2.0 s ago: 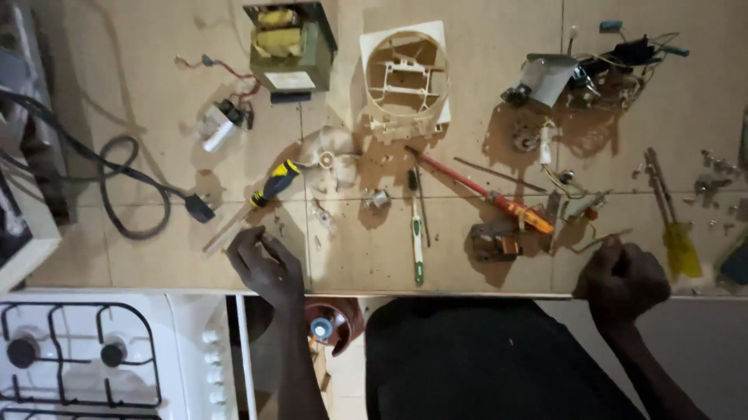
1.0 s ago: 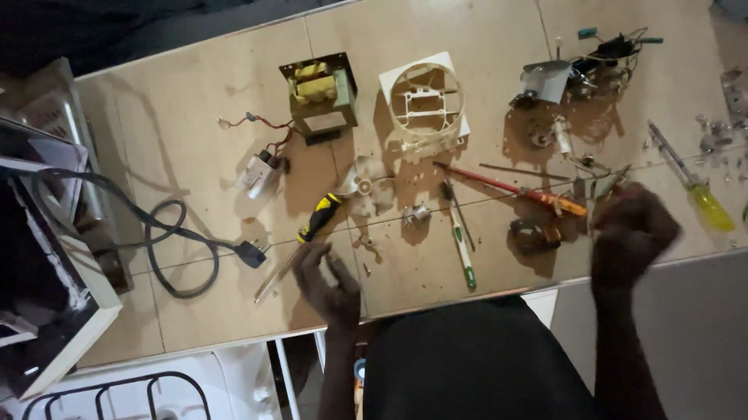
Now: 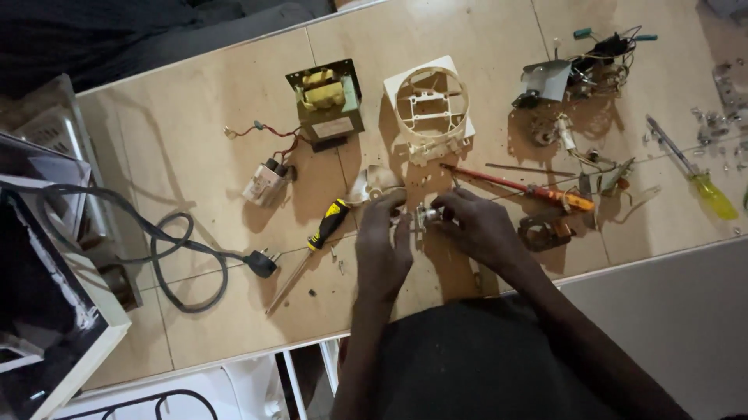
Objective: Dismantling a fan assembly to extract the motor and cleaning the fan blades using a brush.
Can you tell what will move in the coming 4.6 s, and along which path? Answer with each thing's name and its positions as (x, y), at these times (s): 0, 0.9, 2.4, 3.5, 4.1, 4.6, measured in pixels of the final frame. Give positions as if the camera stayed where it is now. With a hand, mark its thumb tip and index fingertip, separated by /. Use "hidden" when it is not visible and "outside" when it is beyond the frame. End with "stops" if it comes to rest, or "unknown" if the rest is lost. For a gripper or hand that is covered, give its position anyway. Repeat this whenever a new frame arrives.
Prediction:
white plastic fan blade: (375, 189) (375, 189) (433, 139) (470, 114) stops
small metal motor rotor with bracket: (425, 216) (415, 247) (413, 268) (435, 230) (447, 234) (451, 237)
cream plastic fan housing: (430, 107) (429, 108) (418, 56) stops
left hand: (409, 214)/(403, 197) (406, 242)/(408, 236) (398, 258)/(403, 261) (449, 251)/(441, 218) (449, 253)/(437, 208) (454, 254)/(446, 227)
right hand: (438, 221)/(432, 202) (442, 153)/(437, 123) (455, 149)/(454, 152) (458, 230)/(454, 223) (462, 252)/(458, 222) (470, 239)/(457, 219)

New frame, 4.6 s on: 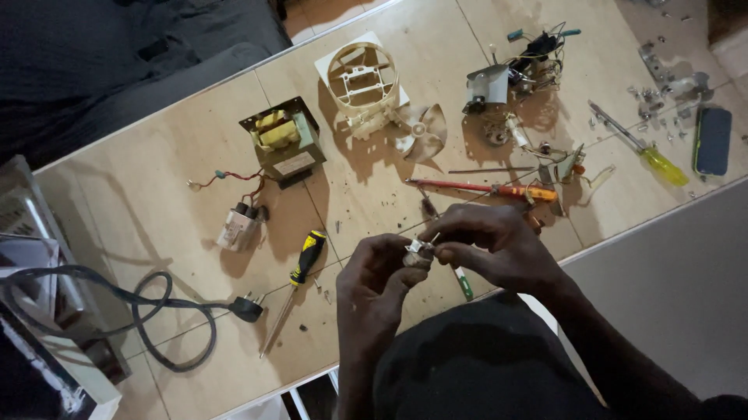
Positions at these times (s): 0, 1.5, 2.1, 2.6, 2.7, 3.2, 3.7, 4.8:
white plastic fan blade: (420, 131) (420, 131) (420, 131) (420, 131) (420, 131) (420, 131) (420, 131) (374, 217)
small metal motor rotor with bracket: (418, 253) (415, 253) (415, 256) (391, 243) (373, 230) (348, 197) stops
left hand: (423, 271)/(411, 246) (421, 267)/(408, 250) (405, 274)/(406, 248) (387, 256)/(381, 234) (373, 241)/(363, 224) (353, 213)/(342, 189) (360, 250)/(353, 246) (388, 226)/(362, 202)
right hand: (435, 254)/(420, 235) (438, 254)/(439, 260) (424, 285)/(408, 239) (429, 262)/(427, 192) (450, 234)/(452, 184) (493, 212)/(495, 180) (446, 162)/(453, 150) (442, 245)/(448, 240)

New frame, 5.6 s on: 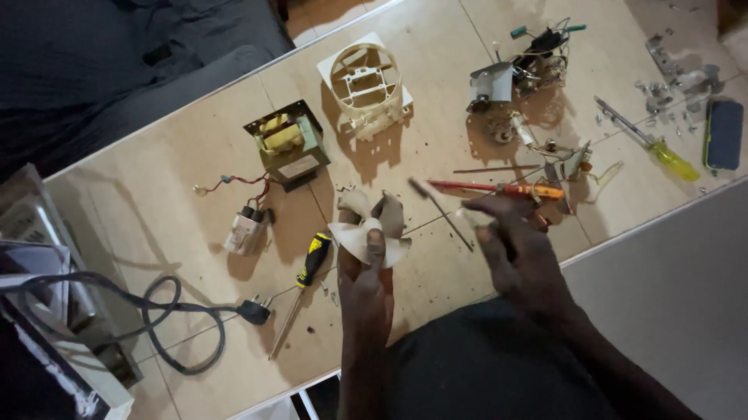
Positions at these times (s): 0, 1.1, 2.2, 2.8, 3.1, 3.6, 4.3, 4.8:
white plastic fan blade: (372, 229) (361, 226) (356, 233) (364, 235) (367, 235) (372, 240) (425, 243) (384, 232)
green and white toothbrush: (465, 217) (410, 195) (393, 198) (396, 192) (403, 191) (446, 142) (427, 169) (417, 158)
left hand: (373, 233)/(357, 204) (366, 236)/(356, 212) (364, 241)/(346, 217) (371, 243)/(349, 214) (377, 239)/(349, 205) (390, 241)/(368, 198) (415, 307)/(400, 236) (383, 239)/(387, 224)
right hand: (481, 229)/(465, 207) (439, 234)/(418, 205) (433, 244)/(413, 209) (429, 231)/(411, 197) (432, 229)/(411, 194) (452, 195)/(443, 158) (439, 223)/(425, 224) (454, 193)/(439, 169)

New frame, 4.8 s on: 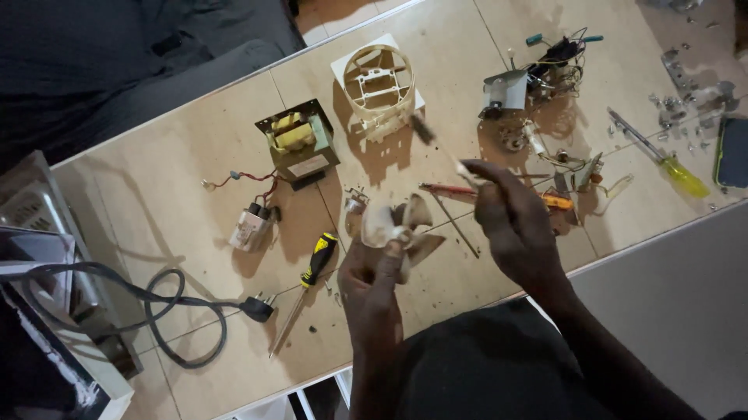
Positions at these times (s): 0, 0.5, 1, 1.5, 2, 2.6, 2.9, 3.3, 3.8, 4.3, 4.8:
white plastic fan blade: (397, 234) (374, 228) (373, 228) (390, 233) (393, 247) (410, 261) (413, 259) (414, 258) (410, 265) stops
green and white toothbrush: (460, 170) (424, 257) (437, 206) (423, 221) (483, 195) (487, 193) (471, 194) (474, 196) (484, 183) (436, 234) (434, 228)
left hand: (399, 242)/(402, 227) (388, 241)/(365, 214) (385, 244)/(365, 220) (383, 249)/(374, 221) (395, 260)/(374, 214) (412, 273)/(398, 225) (416, 268)/(403, 221) (411, 269)/(397, 219) (400, 262)/(389, 227) (406, 263)/(396, 225) (404, 261)/(390, 220)
right hand: (473, 199)/(457, 173) (455, 291)/(425, 246) (463, 233)/(427, 198) (450, 238)/(416, 210) (512, 208)/(488, 184) (502, 187)/(490, 180) (487, 191)/(480, 186) (489, 193)/(482, 187) (510, 174)/(502, 171) (458, 207)/(456, 201) (454, 205)/(445, 198)

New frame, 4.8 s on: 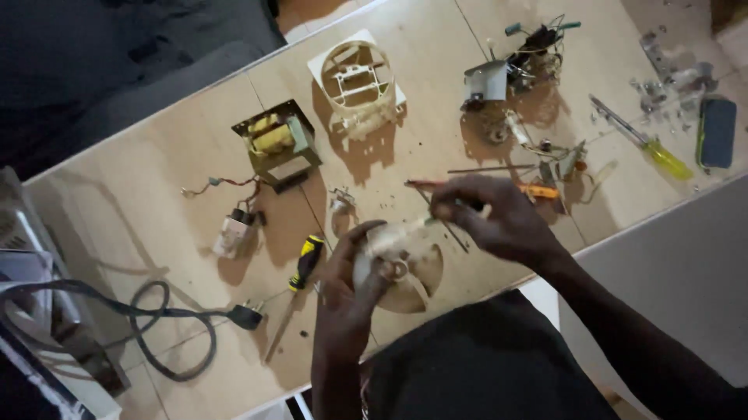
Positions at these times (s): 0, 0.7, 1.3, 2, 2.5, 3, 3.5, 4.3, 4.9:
white plastic fan blade: (397, 267) (391, 270) (402, 264) (408, 274) (374, 283) (389, 278) (374, 275) (378, 267) (360, 270)
green and white toothbrush: (417, 226) (409, 230) (405, 207) (408, 220) (431, 226) (433, 231) (462, 203) (420, 229) (466, 180)
left hand: (388, 261)/(372, 220) (384, 264)/(372, 226) (395, 261)/(388, 223) (408, 269)/(399, 236) (369, 278)/(362, 242) (384, 276)/(377, 243) (372, 271)/(362, 239) (373, 269)/(356, 240) (356, 277)/(334, 257)
right hand: (436, 201)/(428, 195) (432, 218)/(429, 218) (435, 207)/(430, 199) (437, 211)/(433, 208) (453, 213)/(451, 214) (453, 222)/(449, 219) (486, 201)/(481, 198) (452, 210)/(448, 211) (483, 181)/(480, 178)

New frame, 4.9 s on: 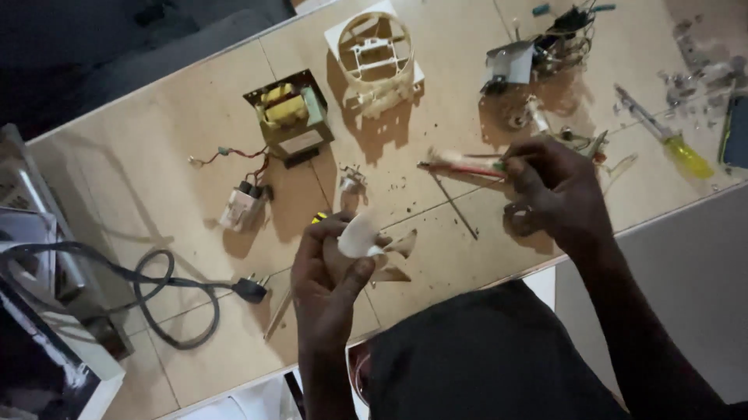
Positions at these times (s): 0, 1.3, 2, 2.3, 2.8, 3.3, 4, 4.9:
white plastic fan blade: (373, 250) (378, 269) (410, 232) (397, 231) (388, 221) (384, 226) (354, 220) (370, 225)
green and white toothbrush: (484, 166) (545, 157) (510, 210) (466, 221) (445, 214) (445, 209) (443, 221) (439, 212)
left hand: (369, 257)/(346, 235) (371, 287)/(351, 267) (419, 311)/(343, 200) (391, 242)/(392, 226) (382, 232)/(376, 210) (377, 237)/(374, 218) (349, 232)/(339, 214) (366, 233)/(360, 219)
right hand: (502, 168)/(498, 164) (496, 198)/(476, 190) (454, 212)/(455, 228) (445, 226)/(442, 223) (465, 231)/(473, 245) (466, 227)/(477, 243) (463, 230)/(479, 250) (459, 216)/(469, 235)

